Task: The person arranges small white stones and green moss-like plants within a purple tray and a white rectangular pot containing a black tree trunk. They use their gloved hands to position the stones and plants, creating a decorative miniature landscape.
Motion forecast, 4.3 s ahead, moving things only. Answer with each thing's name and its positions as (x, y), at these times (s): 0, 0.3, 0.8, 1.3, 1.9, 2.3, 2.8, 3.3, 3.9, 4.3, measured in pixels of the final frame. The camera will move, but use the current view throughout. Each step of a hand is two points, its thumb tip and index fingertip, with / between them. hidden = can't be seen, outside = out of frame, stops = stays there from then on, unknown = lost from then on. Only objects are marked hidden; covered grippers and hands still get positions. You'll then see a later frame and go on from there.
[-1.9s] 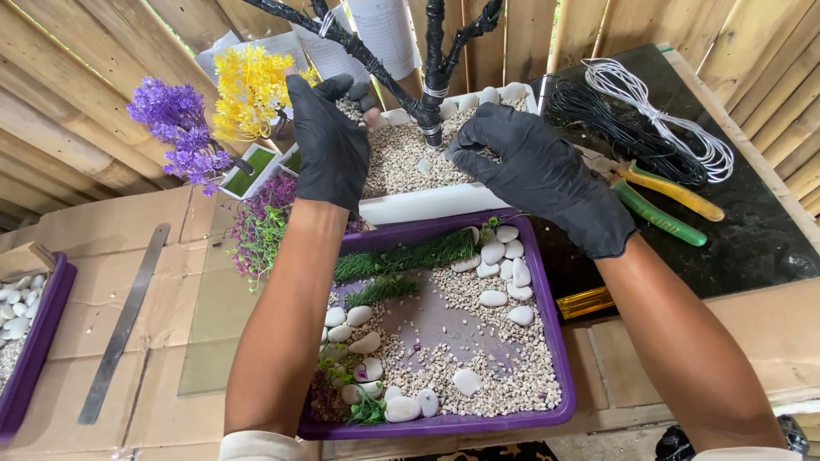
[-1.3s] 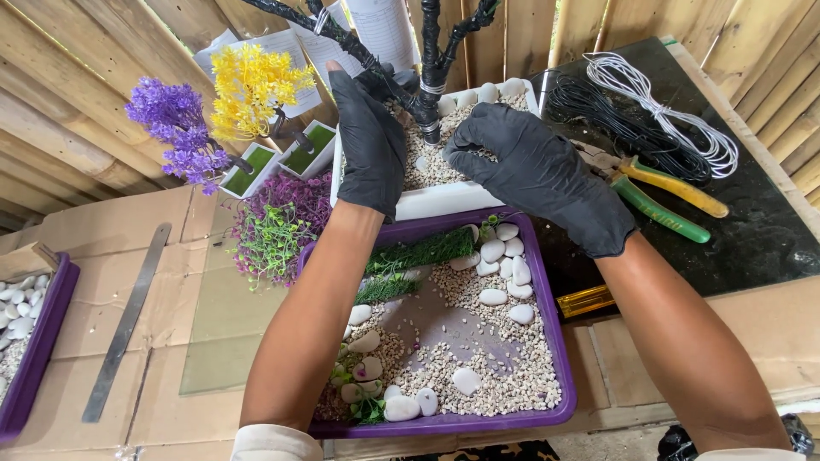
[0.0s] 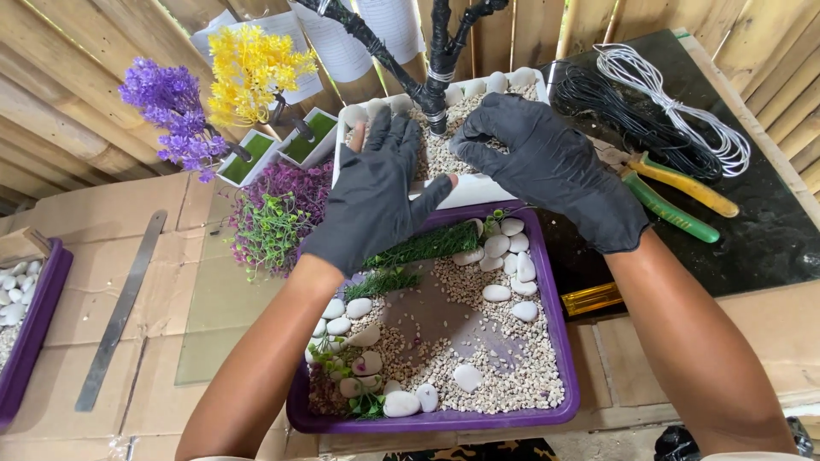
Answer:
left hand: (458, 182)/(418, 122) (453, 175)/(421, 109) (444, 166)/(426, 104) (441, 179)/(422, 117) (436, 170)/(412, 111) (438, 170)/(407, 113) (436, 171)/(405, 114) (433, 172)/(407, 112) (433, 172)/(405, 115) (428, 173)/(403, 117)
right hand: (459, 142)/(467, 142) (459, 145)/(470, 143) (461, 119)/(467, 117) (467, 104)/(468, 97) (430, 311)/(429, 314) (512, 383)/(462, 400) (504, 373)/(466, 401) (498, 361)/(474, 371) (472, 259)/(462, 259) (459, 104)/(452, 90)

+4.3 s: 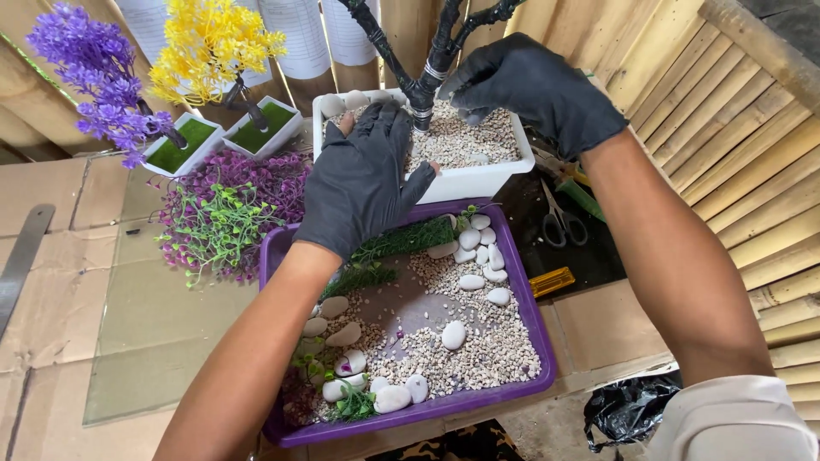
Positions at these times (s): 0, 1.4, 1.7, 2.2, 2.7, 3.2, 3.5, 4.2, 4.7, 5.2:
left hand: (435, 164)/(407, 109) (442, 163)/(413, 104) (444, 163)/(418, 98) (442, 167)/(416, 101) (445, 161)/(421, 101) (438, 158)/(418, 95) (434, 169)/(413, 107) (431, 175)/(380, 108) (432, 179)/(386, 106) (432, 178)/(388, 108)
right hand: (455, 104)/(447, 90) (458, 109)/(474, 61) (460, 116)/(433, 97) (449, 155)/(429, 109) (441, 155)/(424, 102) (444, 169)/(439, 97) (441, 182)/(439, 104) (441, 203)/(448, 103) (469, 194)/(486, 63) (457, 198)/(472, 94)

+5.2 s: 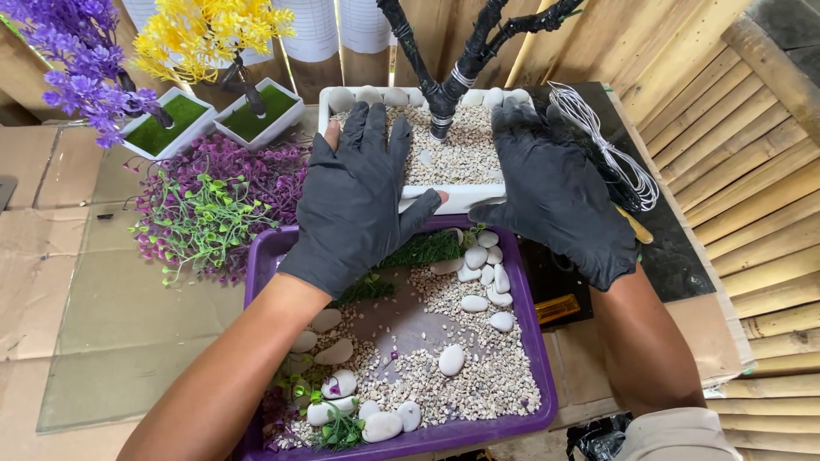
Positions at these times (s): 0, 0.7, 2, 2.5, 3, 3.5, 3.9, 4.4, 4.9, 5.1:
left hand: (443, 196)/(403, 114) (443, 194)/(402, 109) (439, 195)/(406, 117) (430, 197)/(395, 125) (425, 197)/(399, 121) (425, 198)/(414, 141) (430, 194)/(414, 123) (443, 198)/(425, 113) (429, 200)/(401, 135) (431, 201)/(390, 126)
right hand: (466, 217)/(495, 107) (480, 222)/(507, 126) (457, 210)/(483, 114) (452, 206)/(462, 118) (446, 206)/(454, 129) (441, 228)/(439, 152) (428, 229)/(429, 161) (458, 197)/(468, 124) (446, 211)/(466, 113) (445, 213)/(463, 120)

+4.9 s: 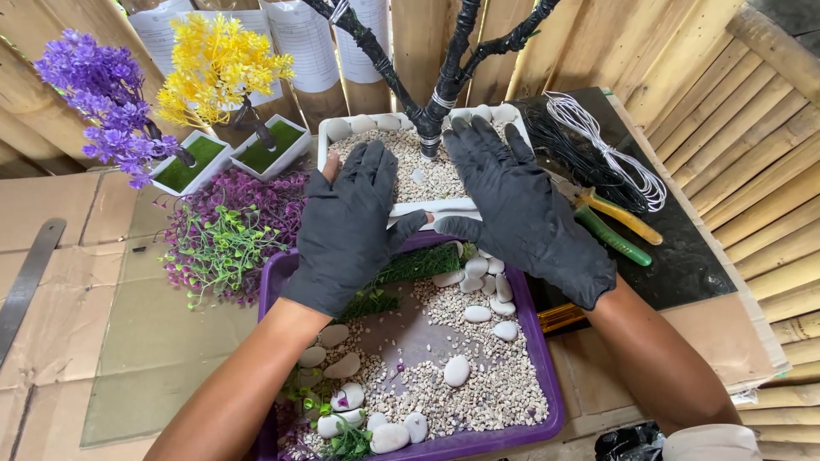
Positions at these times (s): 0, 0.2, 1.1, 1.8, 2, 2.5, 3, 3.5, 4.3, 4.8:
left hand: (423, 215)/(390, 156) (425, 215)/(381, 149) (412, 211)/(361, 140) (373, 169)/(373, 167) (377, 159)/(377, 160) (362, 137)/(366, 124) (374, 145)/(370, 136) (358, 142)/(365, 137) (388, 144)/(387, 135) (363, 129)/(365, 138)
right hand: (435, 225)/(447, 132) (434, 227)/(445, 138) (457, 222)/(468, 140) (451, 222)/(472, 130) stops

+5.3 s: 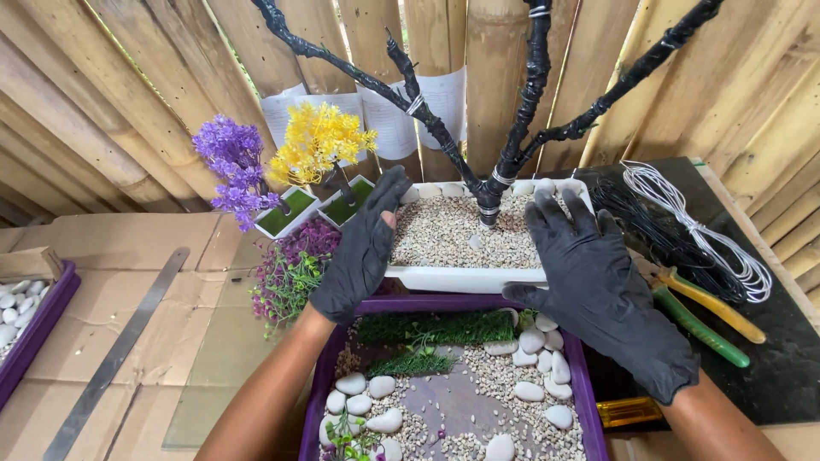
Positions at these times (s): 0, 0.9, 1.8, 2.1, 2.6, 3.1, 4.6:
left hand: (391, 215)/(407, 180) (378, 230)/(376, 185) (415, 253)/(422, 223) (413, 253)/(425, 221) (415, 256)/(429, 224) (415, 260)/(431, 224) (470, 265)/(460, 204)
right hand: (507, 291)/(530, 204) (512, 299)/(530, 205) (500, 289)/(503, 202) (495, 289)/(501, 210) (494, 287)/(498, 216) (494, 286)/(489, 213) (492, 281)/(498, 213)

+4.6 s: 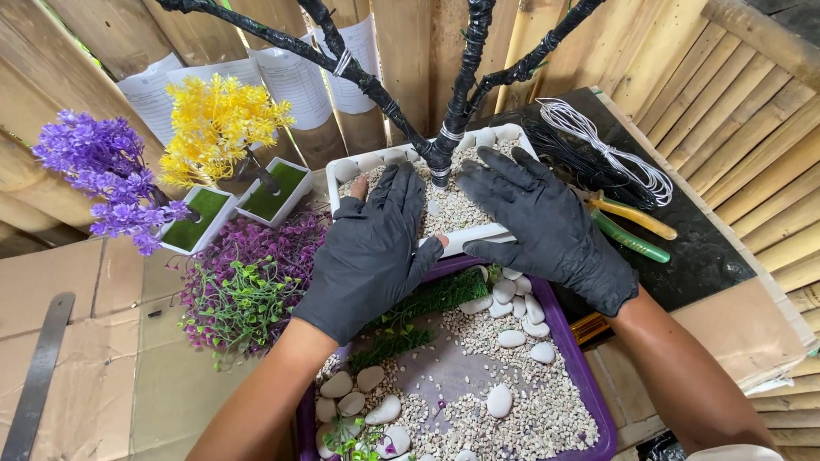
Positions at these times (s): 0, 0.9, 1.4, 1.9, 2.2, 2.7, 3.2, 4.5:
left hand: (442, 237)/(418, 175) (447, 238)/(383, 177) (446, 239)/(379, 177) (447, 236)/(372, 179) (448, 238)/(371, 182) (448, 235)/(384, 175) (444, 241)/(414, 182) (447, 242)/(435, 201)
right hand: (465, 247)/(459, 177) (470, 244)/(470, 174) (478, 242)/(492, 153) (481, 243)/(493, 152) (482, 242)/(488, 158) (479, 243)/(487, 154) (491, 271)/(509, 152) (564, 424)/(525, 422)

